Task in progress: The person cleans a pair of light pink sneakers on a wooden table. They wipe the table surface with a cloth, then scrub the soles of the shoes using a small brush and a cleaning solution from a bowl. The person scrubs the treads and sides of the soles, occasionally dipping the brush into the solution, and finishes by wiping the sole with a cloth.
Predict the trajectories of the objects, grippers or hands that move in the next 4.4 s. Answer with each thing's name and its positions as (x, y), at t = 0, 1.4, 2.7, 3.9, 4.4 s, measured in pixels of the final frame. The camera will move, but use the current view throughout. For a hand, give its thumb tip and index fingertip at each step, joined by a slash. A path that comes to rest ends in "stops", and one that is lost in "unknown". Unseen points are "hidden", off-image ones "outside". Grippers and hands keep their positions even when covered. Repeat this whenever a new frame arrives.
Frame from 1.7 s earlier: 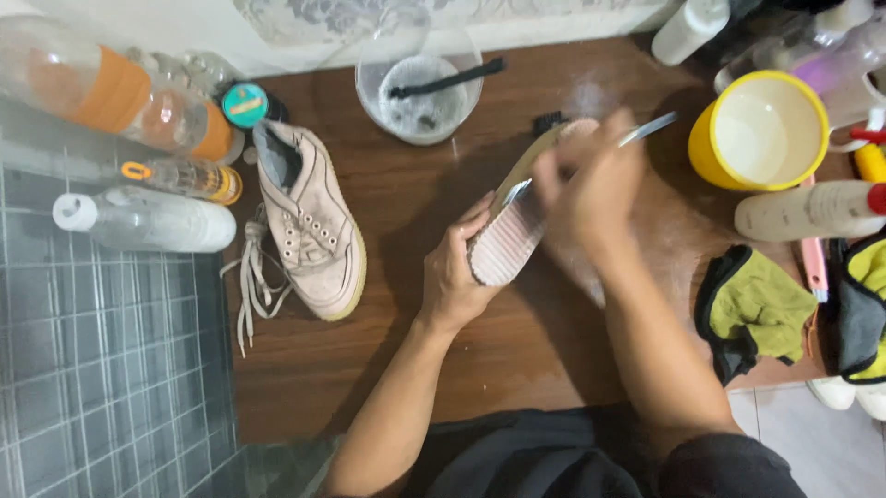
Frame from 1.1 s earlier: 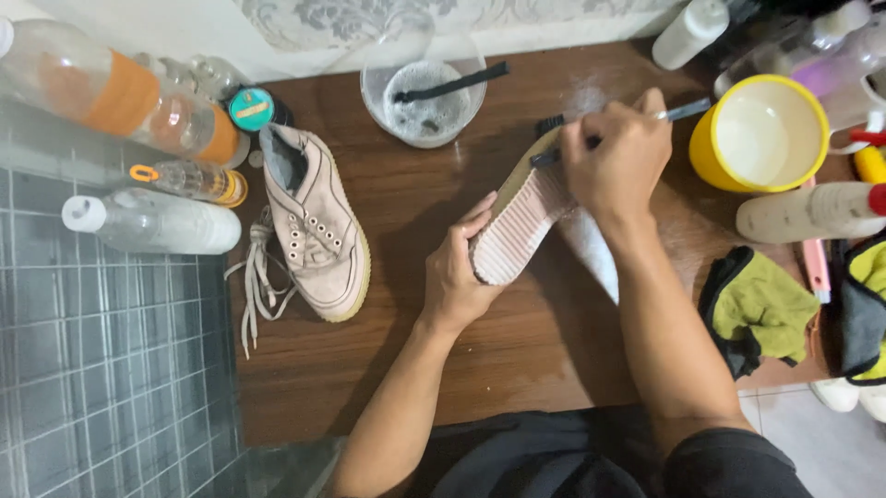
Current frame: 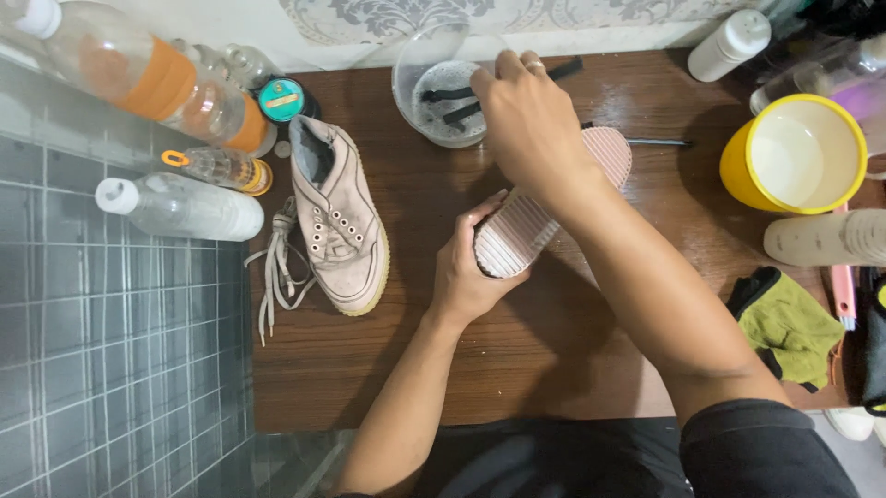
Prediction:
light pink sneaker: (545, 208) (541, 252) (550, 264) (522, 278) (523, 277)
small black brush: (487, 104) (641, 222) (611, 257) (646, 225) (648, 209)
left hand: (532, 267)/(495, 205) (528, 322)/(488, 259) (530, 338)/(498, 271) (500, 341)/(471, 273) (501, 340)/(472, 273)
right hand: (511, 103)/(493, 95) (590, 212)/(606, 241) (588, 243)/(598, 269) (619, 210)/(628, 234) (620, 198)/(626, 220)

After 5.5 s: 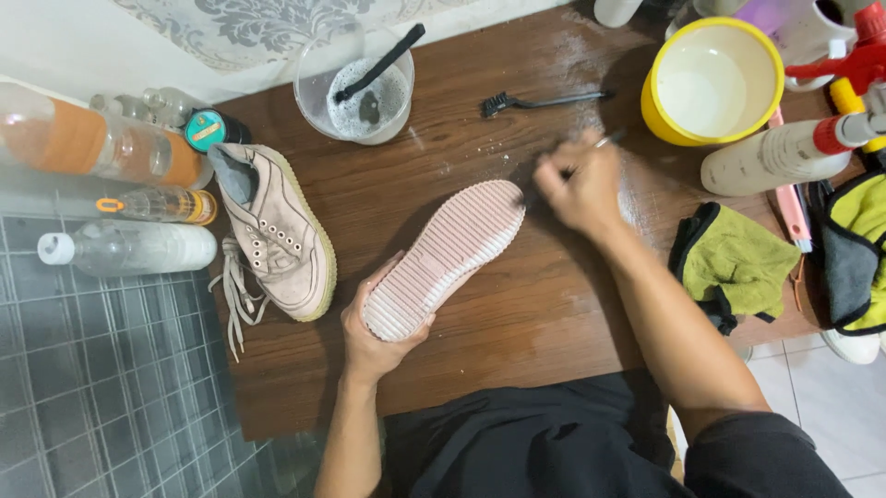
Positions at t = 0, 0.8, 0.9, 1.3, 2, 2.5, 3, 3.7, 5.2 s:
light pink sneaker: (446, 257) (454, 264) (455, 263) (467, 259) (469, 253) (456, 262) (458, 258) (428, 247) (443, 252)
small black brush: (565, 172) (561, 162) (548, 165) (579, 134) (565, 141) (497, 213) (522, 197) (370, 76) (491, 190)
left hand: (434, 319)/(393, 261) (442, 328)/(401, 273) (445, 328)/(403, 274) (459, 328)/(420, 278) (462, 318)/(424, 273) (458, 317)/(421, 276) (458, 320)/(422, 269) (436, 315)/(385, 255) (450, 313)/(406, 263)
right hand: (536, 166)/(554, 190) (532, 154)/(542, 177) (525, 153)/(534, 174) (539, 137)/(546, 154) (517, 150)/(525, 166) (469, 209)/(481, 233) (481, 185)/(499, 216) (380, 72)/(387, 83) (452, 187)/(478, 214)

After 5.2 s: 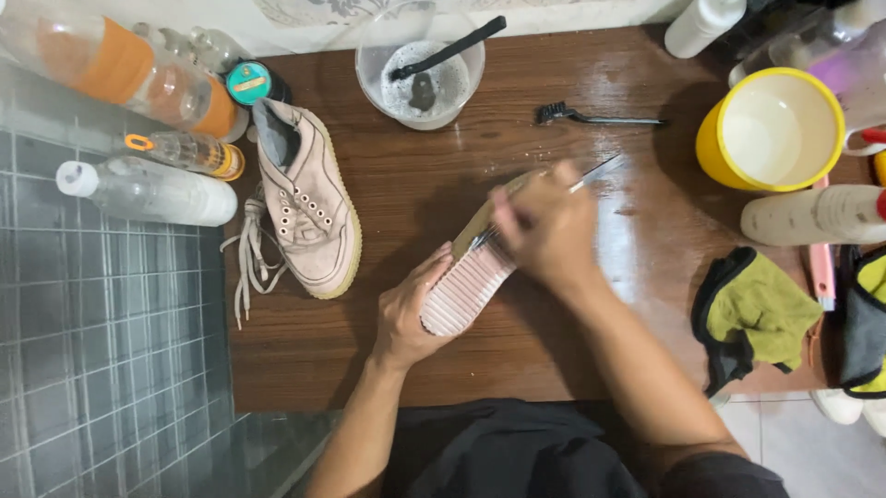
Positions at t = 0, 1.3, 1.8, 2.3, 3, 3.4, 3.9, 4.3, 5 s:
light pink sneaker: (487, 256) (487, 258) (496, 255) (500, 251) (501, 255) (499, 244) (497, 244) (492, 240) (490, 237)
small black brush: (545, 202) (543, 214) (585, 179) (633, 147) (643, 169) (629, 168) (615, 173) (611, 174) (631, 173)
left hand: (482, 319)/(449, 261) (479, 314)/(448, 262) (479, 316)/(449, 261) (482, 318)/(450, 265) (481, 321)/(450, 264) (480, 316)/(443, 254) (477, 310)/(438, 247) (473, 303)/(437, 241) (471, 301)/(434, 242)
right hand: (506, 192)/(526, 223) (498, 212)/(518, 222) (537, 176)/(546, 195) (585, 138)/(591, 154) (585, 146)/(599, 165) (590, 141)/(597, 157) (588, 147)/(596, 169) (576, 154)/(584, 179) (590, 149)/(594, 176)

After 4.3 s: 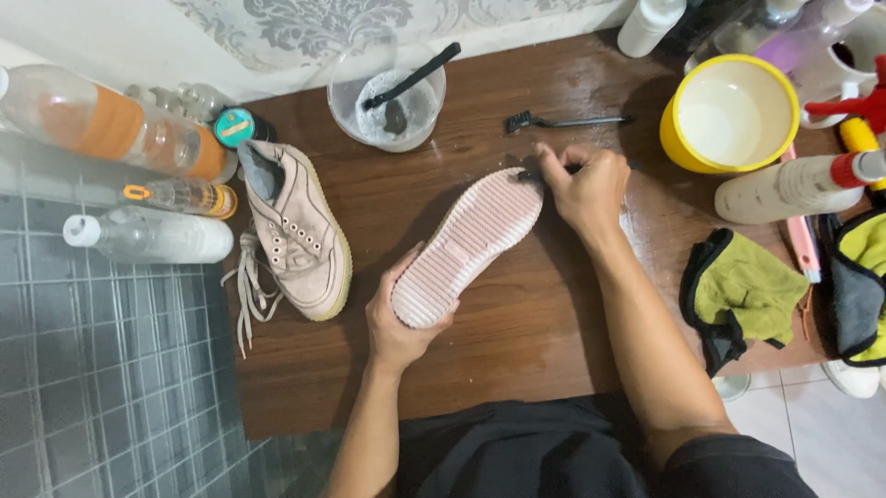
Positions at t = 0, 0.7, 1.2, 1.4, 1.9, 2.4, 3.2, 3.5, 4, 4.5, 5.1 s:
light pink sneaker: (468, 243) (466, 240) (465, 238) (466, 244) (468, 241) (454, 243) (451, 240) (459, 238) (474, 206) (483, 187) (480, 187)
small black brush: (579, 167) (597, 165) (597, 186) (608, 197) (587, 212) (480, 106) (504, 123) (514, 130) (544, 224) (521, 240) (491, 233)
left hand: (457, 306)/(415, 250) (456, 304)/(413, 252) (454, 304)/(412, 250) (456, 304)/(414, 251) (460, 304)/(417, 251) (453, 305)/(406, 251) (450, 305)/(402, 250) (454, 309)/(409, 251) (465, 282)/(428, 222) (462, 260)/(437, 193) (452, 261)/(432, 189)
right hand: (543, 153)/(555, 175) (555, 146)/(563, 172) (564, 170)/(572, 198) (582, 174)/(592, 208) (562, 189)/(568, 220) (470, 112)/(447, 98) (445, 83)/(433, 85) (505, 129)/(483, 125) (539, 227)/(532, 226) (512, 241)/(509, 216) (485, 236)/(477, 227)

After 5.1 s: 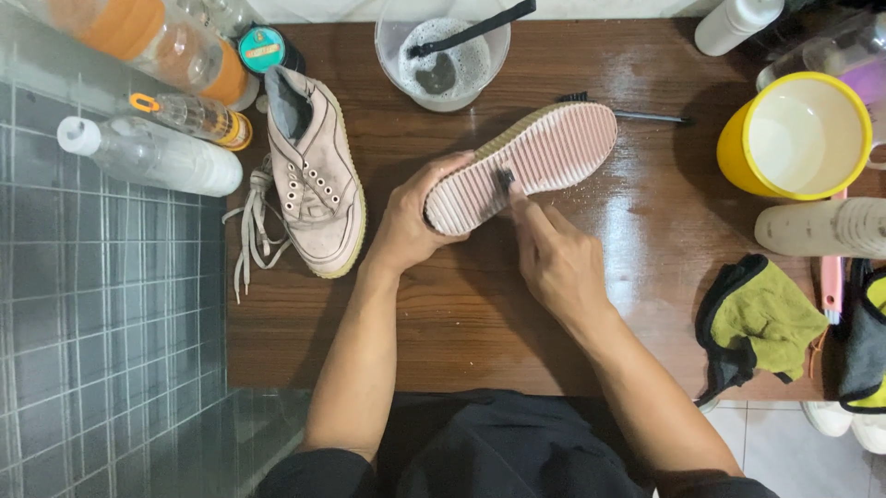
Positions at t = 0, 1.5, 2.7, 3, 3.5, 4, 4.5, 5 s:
small black brush: (526, 216) (510, 204) (494, 206) (520, 256) (514, 265) (502, 265) (484, 268) (479, 246)
right hand: (519, 217)/(512, 206) (506, 213)/(495, 201) (490, 217)/(476, 205) (517, 260)/(504, 253) (506, 270)/(495, 262) (501, 272)/(484, 260) (483, 274)/(467, 259) (479, 252)/(465, 240)

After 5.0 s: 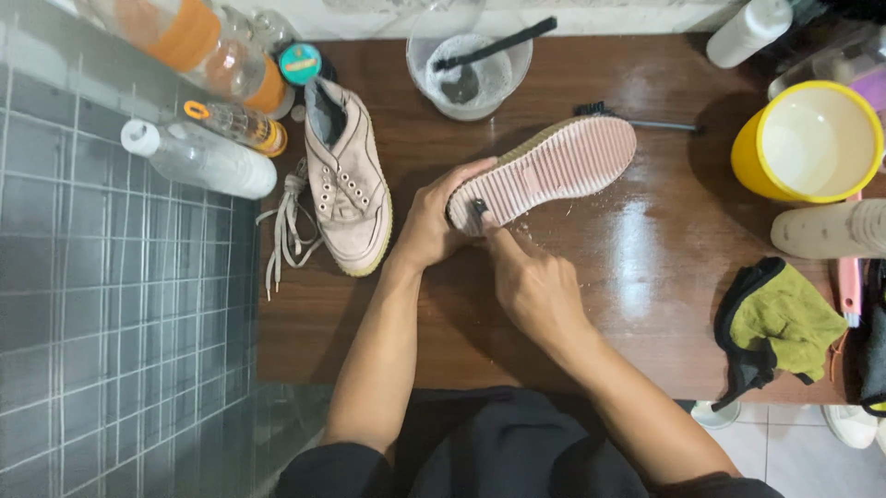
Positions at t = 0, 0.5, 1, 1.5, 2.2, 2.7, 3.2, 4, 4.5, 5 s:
small black brush: (503, 245) (498, 231) (491, 229) (489, 225) (504, 260) (500, 249) (500, 241) (494, 242) (485, 226) (502, 255)
left hand: (500, 237)/(495, 163) (495, 235)/(494, 163) (494, 237)/(490, 164) (500, 236)/(494, 164) (497, 235)/(492, 161) (496, 232)/(493, 161) (501, 230)/(491, 159) (487, 225)/(490, 159) (492, 232)/(489, 160) (491, 233)/(488, 157)
right hand: (503, 251)/(489, 240) (493, 240)/(482, 220) (495, 247)/(479, 216) (490, 239)/(473, 215) (500, 261)/(486, 253) (495, 252)/(480, 244) (495, 241)/(480, 240) (491, 261)/(477, 225) (478, 233)/(471, 216) (499, 255)/(488, 244)

